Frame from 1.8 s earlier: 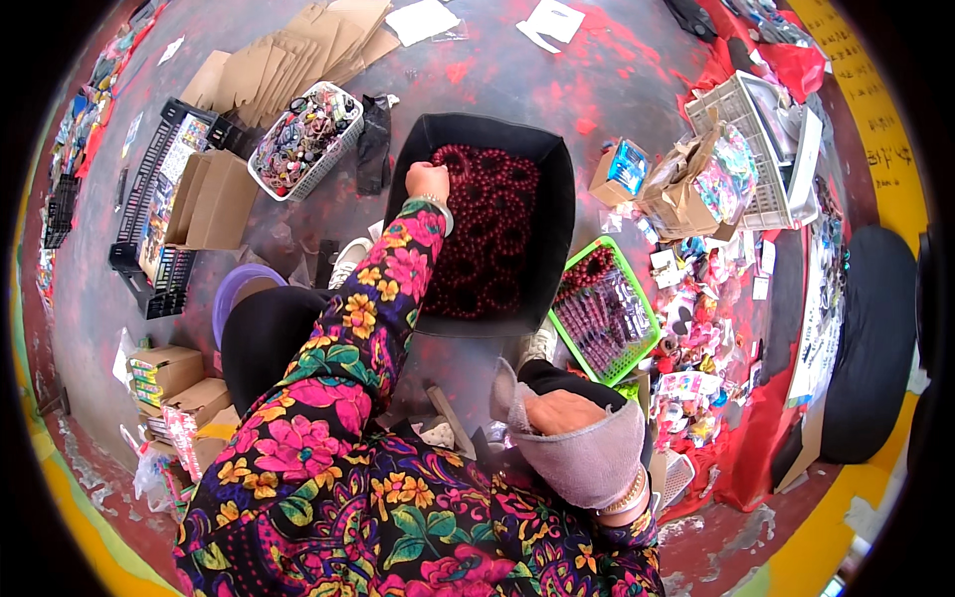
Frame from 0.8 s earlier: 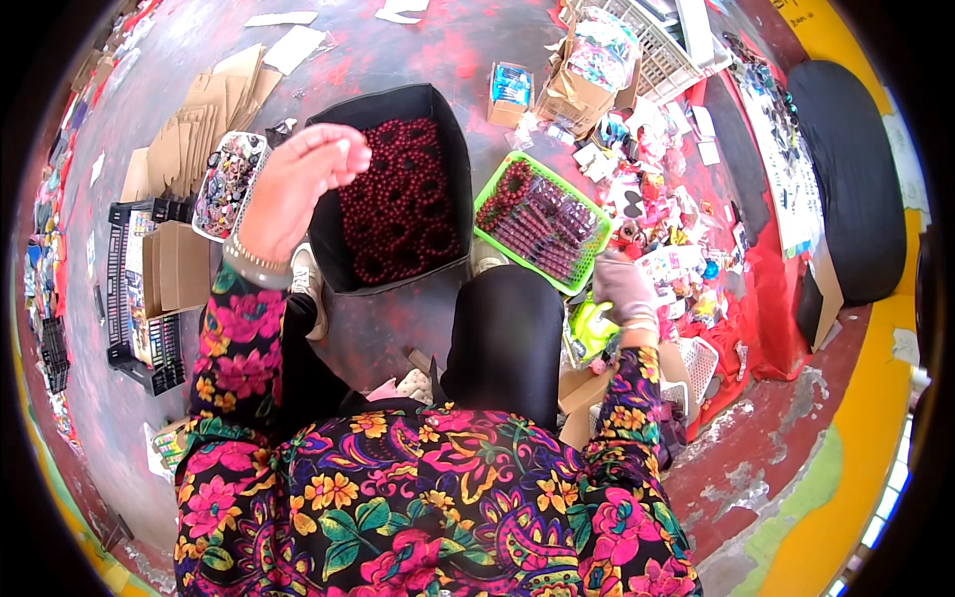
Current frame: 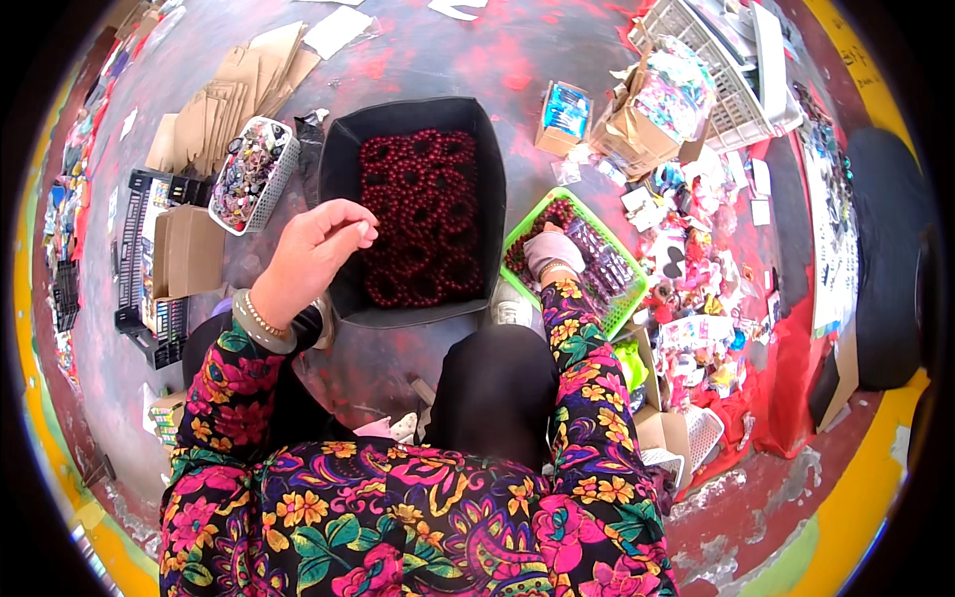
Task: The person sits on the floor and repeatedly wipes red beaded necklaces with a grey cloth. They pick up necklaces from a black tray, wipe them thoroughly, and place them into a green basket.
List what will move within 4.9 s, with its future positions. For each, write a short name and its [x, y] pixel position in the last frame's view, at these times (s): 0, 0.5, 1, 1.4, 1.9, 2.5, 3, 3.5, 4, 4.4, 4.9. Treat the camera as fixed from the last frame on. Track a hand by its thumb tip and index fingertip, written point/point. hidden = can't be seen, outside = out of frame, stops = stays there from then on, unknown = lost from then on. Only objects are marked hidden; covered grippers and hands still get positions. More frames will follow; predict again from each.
grey cloth: [552, 251] [570, 242] [624, 263] [505, 271] [391, 289] [404, 270] [472, 204] [441, 242] [452, 243] [461, 240] [484, 225]
bunch of red bead bracelets: [543, 225] [544, 238] [578, 214] [362, 212] [258, 260] [261, 255] [254, 288] [279, 284] [287, 279] [286, 266] [285, 279]
left hand: [363, 224]/[374, 222] [369, 218]/[381, 218] [415, 228]/[440, 228] [403, 210]/[461, 199] [308, 201]/[320, 194] [302, 193]/[314, 180] [309, 222]/[325, 210] [338, 214]/[355, 207] [335, 206]/[350, 192] [335, 206]/[346, 184] [352, 216]/[368, 201]
right hand: [538, 240]/[547, 233] [554, 238]/[560, 236] [603, 236]/[604, 223] [443, 236]/[435, 205] [339, 279]/[329, 241] [358, 258]/[355, 219] [426, 190]/[416, 165] [400, 209]/[390, 178] [401, 227]/[380, 187] [413, 185]/[407, 185] [429, 214]/[417, 171]

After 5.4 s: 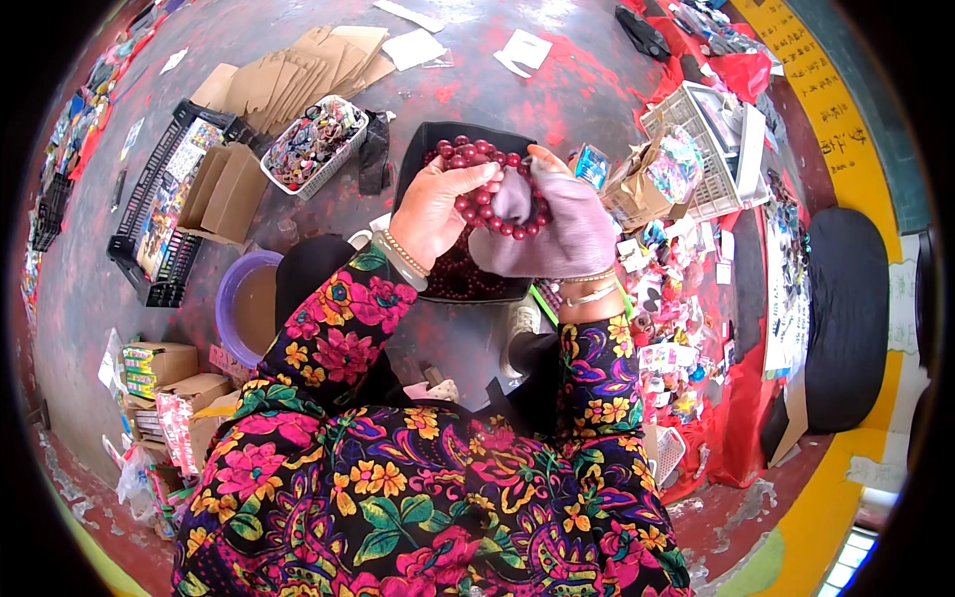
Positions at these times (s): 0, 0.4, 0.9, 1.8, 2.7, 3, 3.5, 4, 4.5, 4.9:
bunch of red bead bracelets: [476, 179] [492, 208] [500, 205] [497, 215] [495, 216] [494, 208] [487, 196] [488, 206] [495, 210] [487, 198]
left hand: [489, 168]/[491, 156] [513, 194]/[519, 187] [512, 195]/[517, 180] [515, 200]/[522, 196] [517, 207]/[522, 198] [506, 189]/[512, 182] [501, 179]/[507, 169] [511, 193]/[517, 185] [519, 203]/[523, 191] [504, 184]/[509, 177]
right hand: [528, 201]/[529, 172] [527, 213]/[531, 189] [532, 198]/[536, 171] [530, 214]/[535, 187] [532, 208]/[524, 183] [527, 217]/[522, 185] [525, 225]/[528, 181] [525, 246]/[522, 191] [529, 217]/[527, 190] [537, 208]/[528, 182]

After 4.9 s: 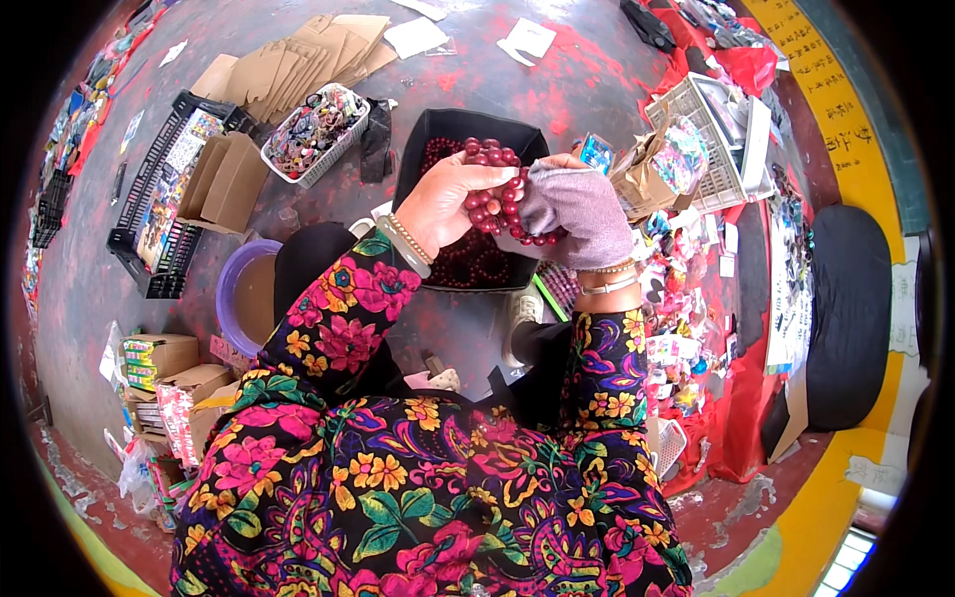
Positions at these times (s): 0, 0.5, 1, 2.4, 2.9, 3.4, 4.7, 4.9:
right hand: [542, 196]/[533, 169] [549, 188]/[546, 161] [537, 190]/[545, 169] [559, 162]/[550, 161] [539, 207]/[536, 183] [538, 186]/[540, 164] [554, 183]/[550, 171] [569, 163]/[562, 165]

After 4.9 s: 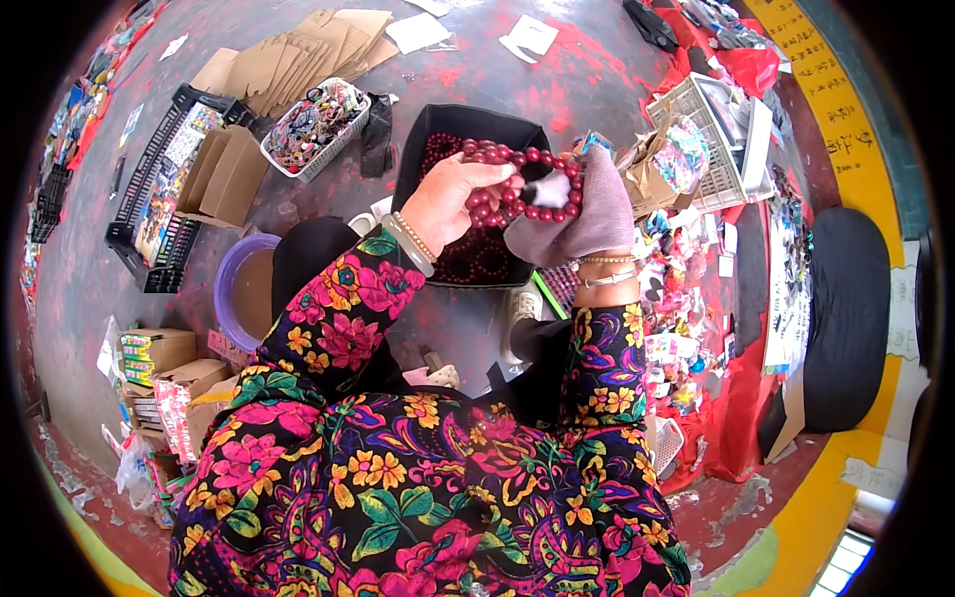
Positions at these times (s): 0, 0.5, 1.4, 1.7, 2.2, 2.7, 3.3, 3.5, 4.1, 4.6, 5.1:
grey cloth: [588, 218] [586, 217] [551, 212] [551, 213] [564, 204] [544, 225] [564, 224] [575, 231] [572, 214] [576, 219] [567, 234]
bunch of red bead bracelets: [489, 182] [466, 161] [407, 169] [410, 174] [459, 191] [484, 185] [493, 189] [493, 191] [500, 184] [488, 171] [496, 201]
red bead bracelet: [546, 185] [526, 169] [528, 185] hidden hidden hidden hidden hidden hidden hidden hidden
left hand: [508, 166]/[515, 161] [477, 138]/[482, 135] [388, 163]/[411, 151] [410, 162]/[433, 151] [464, 177]/[474, 164] [503, 181]/[509, 164] [509, 177]/[513, 169] [512, 182]/[511, 175] [525, 162]/[528, 168] [509, 154]/[517, 151] [522, 223]/[527, 199]
right hand: [573, 160]/[565, 162] [553, 218]/[549, 189] [522, 193]/[527, 193] [539, 183]/[540, 188] [532, 189]/[531, 169] [513, 221]/[509, 195] [531, 201]/[536, 180] [531, 226]/[526, 203] [525, 223]/[532, 175] [536, 204]/[548, 169] [530, 232]/[529, 218]

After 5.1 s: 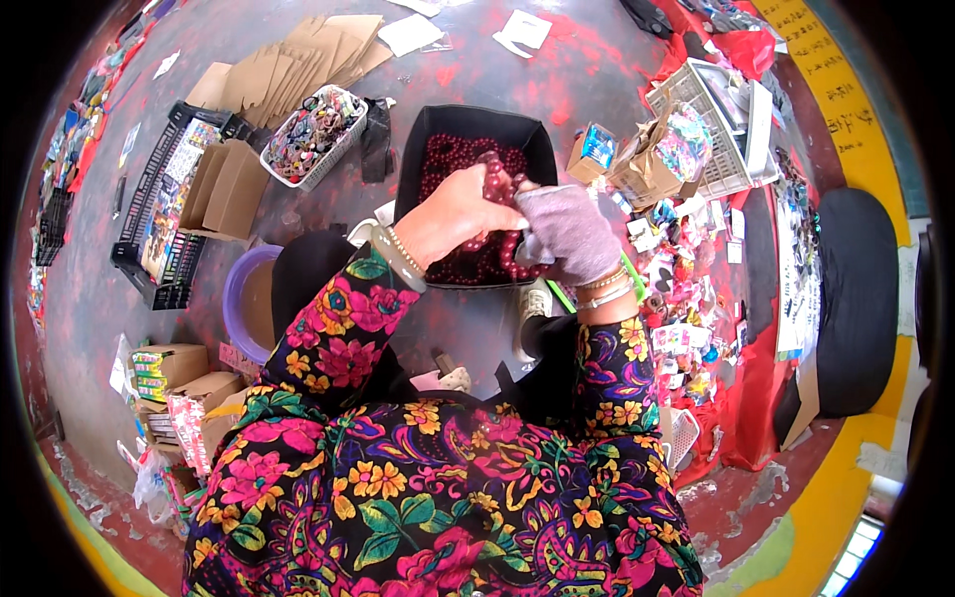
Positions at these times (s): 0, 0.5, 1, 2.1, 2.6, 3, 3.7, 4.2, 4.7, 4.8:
grey cloth: [567, 231] [538, 277] [545, 253] [566, 233] [570, 227] stops
bunch of red bead bracelets: [494, 201] [447, 218] [475, 225] [485, 204] [468, 186] [484, 200] [481, 195] [489, 210] stops
red bead bracelet: hidden hidden hidden hidden [520, 194] [521, 237] [522, 221] [523, 235] stops
left hand: [521, 222]/[525, 198] [457, 226]/[461, 197] [489, 233]/[489, 211] [506, 199]/[506, 191] [485, 162]/[489, 161] [510, 193]/[509, 185] [503, 186]/[504, 176] [516, 205]/[514, 199] [508, 193]/[510, 187] [510, 199]/[513, 193]
right hand: [530, 231]/[528, 217] [494, 277]/[481, 265] [502, 247]/[506, 230] [528, 226]/[525, 207] [527, 229]/[538, 209] [520, 247]/[538, 197] [520, 237]/[533, 203] [537, 233]/[531, 199] [542, 240]/[527, 198] [545, 236]/[529, 197]

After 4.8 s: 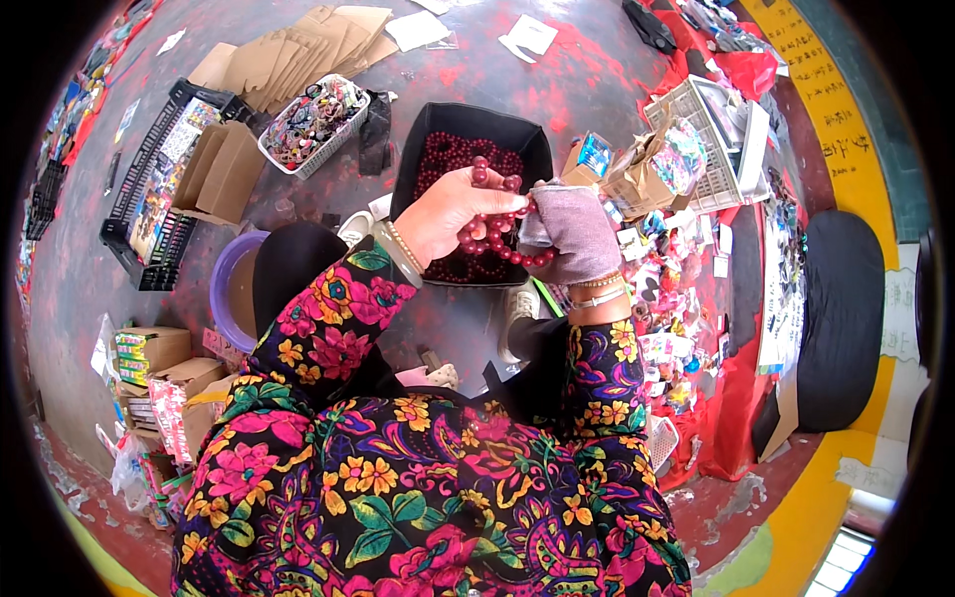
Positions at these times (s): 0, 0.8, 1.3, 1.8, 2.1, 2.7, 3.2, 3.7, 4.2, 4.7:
grey cloth: [573, 233] [567, 229] [580, 226] [581, 232] [542, 244] [495, 265] [552, 196] [535, 228] stops
bunch of red bead bracelets: [489, 207] [483, 178] [480, 181] [446, 160] [432, 148] [412, 149] [445, 154] [476, 208] [476, 209] [481, 215]
red bead bracelet: [522, 233] [514, 206] [530, 189] [529, 211] [497, 237] hidden hidden hidden hidden hidden
left hand: [514, 199]/[516, 193] [504, 162]/[508, 159] [497, 152]/[504, 154] [465, 130]/[472, 133] [439, 105]/[451, 114] [412, 114]/[431, 115] [455, 131]/[471, 133] [489, 166]/[489, 170] [488, 180]/[492, 184] [494, 191]/[497, 194]
right hand: [544, 238]/[531, 198] [530, 241]/[520, 188] [531, 225]/[557, 180] [555, 230]/[548, 217] [525, 237]/[518, 235] [481, 264]/[481, 265] [510, 220]/[519, 187] [494, 199]/[486, 183] [500, 191]/[507, 177] [505, 203]/[508, 191]

